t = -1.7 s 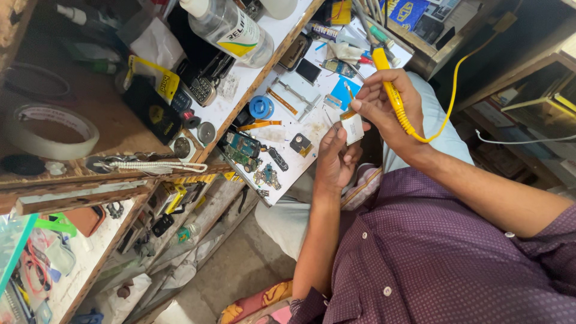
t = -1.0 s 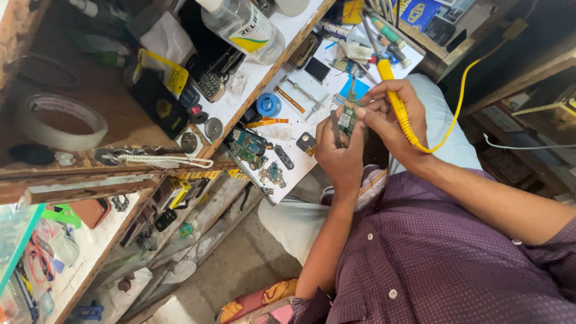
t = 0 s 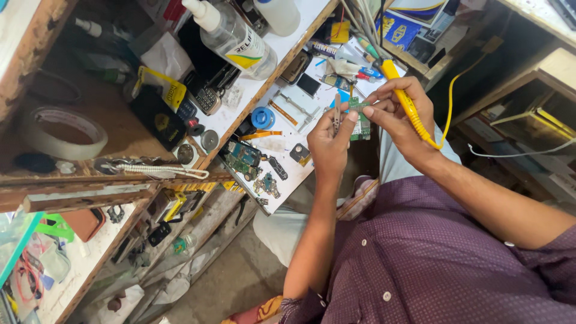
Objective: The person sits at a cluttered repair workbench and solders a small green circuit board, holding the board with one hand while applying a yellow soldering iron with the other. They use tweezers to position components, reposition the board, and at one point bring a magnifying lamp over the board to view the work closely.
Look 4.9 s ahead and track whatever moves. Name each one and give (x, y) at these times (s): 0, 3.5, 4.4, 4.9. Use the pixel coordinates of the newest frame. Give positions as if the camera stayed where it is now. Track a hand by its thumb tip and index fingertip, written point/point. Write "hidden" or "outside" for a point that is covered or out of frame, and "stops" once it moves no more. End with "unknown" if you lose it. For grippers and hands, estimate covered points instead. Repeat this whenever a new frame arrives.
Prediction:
small green circuit board with display: (358, 121) (308, 180) (315, 160) (309, 162)
metal tweezers: (337, 114) (287, 183) (296, 162) (290, 163)
off-white cleaning cloth: (344, 68) (344, 68) (348, 37) (338, 43)
left hand: (353, 115)/(349, 105) (301, 180)/(300, 178) (308, 160)/(308, 155) (302, 162)/(302, 158)
right hand: (370, 111)/(384, 91) outside (349, 31)/(354, 23) unknown

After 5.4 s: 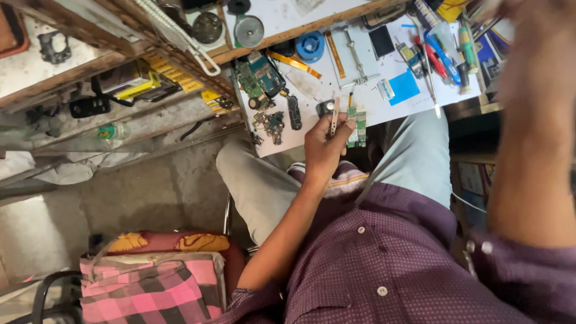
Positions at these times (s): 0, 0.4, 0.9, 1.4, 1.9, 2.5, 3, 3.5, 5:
small green circuit board with display: (356, 127) (355, 134) (358, 145) (360, 149) (362, 149) (360, 153) (361, 154) (361, 154) (358, 146)
metal tweezers: (335, 115) (339, 121) (342, 127) (344, 128) (345, 129) (343, 132) (342, 133) (343, 132) (338, 128)
off-white cleaning cloth: (486, 11) (377, 117) (366, 123) (369, 125) (373, 122) (368, 130) (368, 132) hidden hidden
left hand: (351, 123)/(348, 119) (351, 129)/(348, 122) (355, 137)/(353, 129) (358, 139)/(356, 132) (359, 140)/(356, 132) (358, 143)/(357, 135) (359, 144)/(357, 135) (359, 142)/(358, 133) (354, 136)/(351, 129)
right hand: (499, 24)/(504, 23) (384, 124)/(380, 114) (384, 136)/(366, 125) (388, 133)/(369, 127) (392, 130)/(375, 123) (395, 135)/(375, 129) (391, 140)/(373, 132) (389, 137)/(368, 130) (377, 136)/(359, 124)

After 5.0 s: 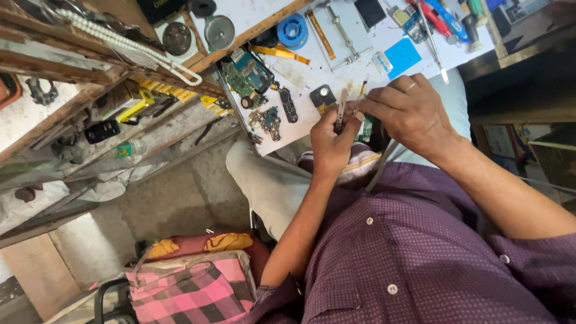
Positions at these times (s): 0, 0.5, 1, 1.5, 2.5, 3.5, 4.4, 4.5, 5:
small green circuit board with display: (365, 126) (357, 119) (357, 106) (361, 109) (364, 110) (362, 117) (365, 120) stops
left hand: (359, 116)/(356, 109) (353, 114)/(349, 105) (351, 106)/(347, 95) (357, 106)/(353, 98) (358, 111)/(353, 101) stops
right hand: (383, 113)/(361, 103) (393, 105)/(380, 95) (368, 93)/(361, 84) (363, 97)/(359, 87) (367, 92)/(361, 93) (385, 102)/(365, 94) (390, 103)/(370, 96) (391, 107)/(369, 100) (392, 106)/(366, 102)

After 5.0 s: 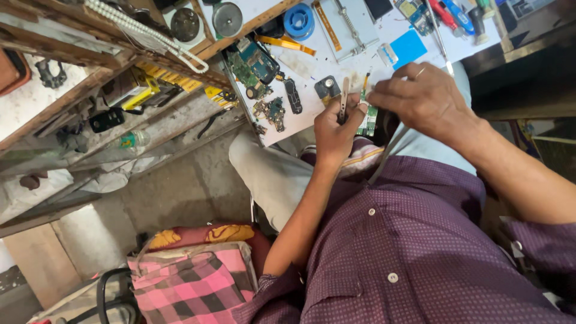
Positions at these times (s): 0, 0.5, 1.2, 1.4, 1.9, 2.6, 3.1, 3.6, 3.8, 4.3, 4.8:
small green circuit board with display: (367, 119) (361, 105) (353, 84) (353, 82) (356, 80) (374, 84) (406, 84) outside outside outside outside
metal tweezers: (344, 100) (335, 96) (324, 78) (324, 76) (328, 75) (346, 78) (381, 69) outside outside hidden hidden
blue-handled tool: (458, 15) (458, 15) outside outside (452, 0) stops
left hand: (363, 107)/(359, 98) (356, 101)/(351, 92) (347, 81)/(343, 73) (348, 79)/(343, 71) (350, 76)/(347, 68) (368, 81)/(365, 71) (406, 76)/(403, 67) outside outside outside outside
right hand: (396, 100)/(371, 96) (412, 52)/(400, 49) (443, 8)/outside (444, 8)/outside (408, 47)/(406, 39) (383, 68)/(376, 63) (516, 116)/(525, 112) unknown

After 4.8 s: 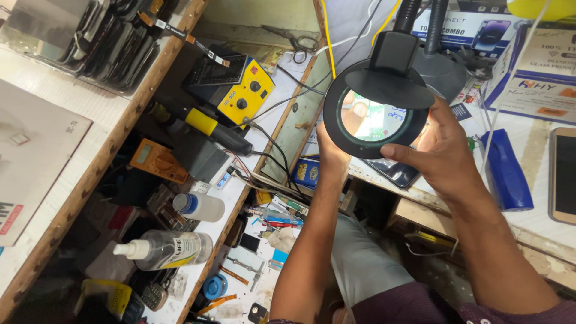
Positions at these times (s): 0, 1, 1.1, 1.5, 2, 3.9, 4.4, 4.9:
small green circuit board with display: (371, 117) (362, 120) (362, 121) (361, 122) (360, 125) (276, 315) outside (268, 311)
metal tweezers: hidden hidden hidden hidden hidden (260, 319) outside (257, 305)
small black component in clear pouch: (257, 313) (257, 313) (257, 313) (257, 313) (257, 313) (257, 313) (256, 310) (267, 280)
left hand: (355, 110)/(353, 98) (346, 101)/(348, 98) (346, 102)/(349, 99) (345, 103)/(347, 99) (343, 105)/(347, 102) (272, 312)/(272, 303) outside/(259, 323) (268, 308)/(268, 308)

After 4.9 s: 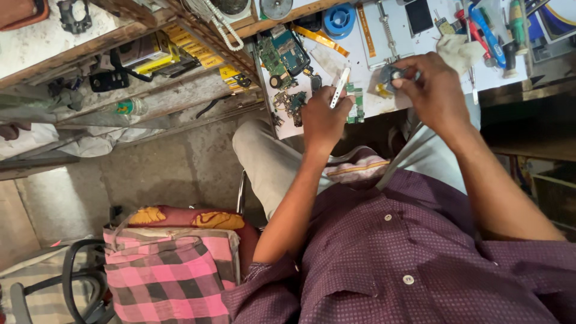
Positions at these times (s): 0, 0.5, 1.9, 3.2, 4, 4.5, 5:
metal tweezers: (339, 88) (328, 90) (344, 73) (347, 81) (342, 80) (341, 85) (353, 89)
small black component in clear pouch: (387, 79) (384, 80) (361, 66) (367, 84) (373, 79) (372, 94) (374, 86)
left hand: (349, 102)/(343, 101) (341, 98)/(329, 94) (355, 81)/(355, 77) (358, 83)/(353, 80) (365, 89)/(363, 88) stops
right hand: (396, 83)/(399, 66) (392, 86)/(394, 68) (373, 71)/(368, 62) (376, 89)/(367, 80) (376, 86)/(376, 78) (373, 87)/(372, 84) (378, 90)/(375, 82)

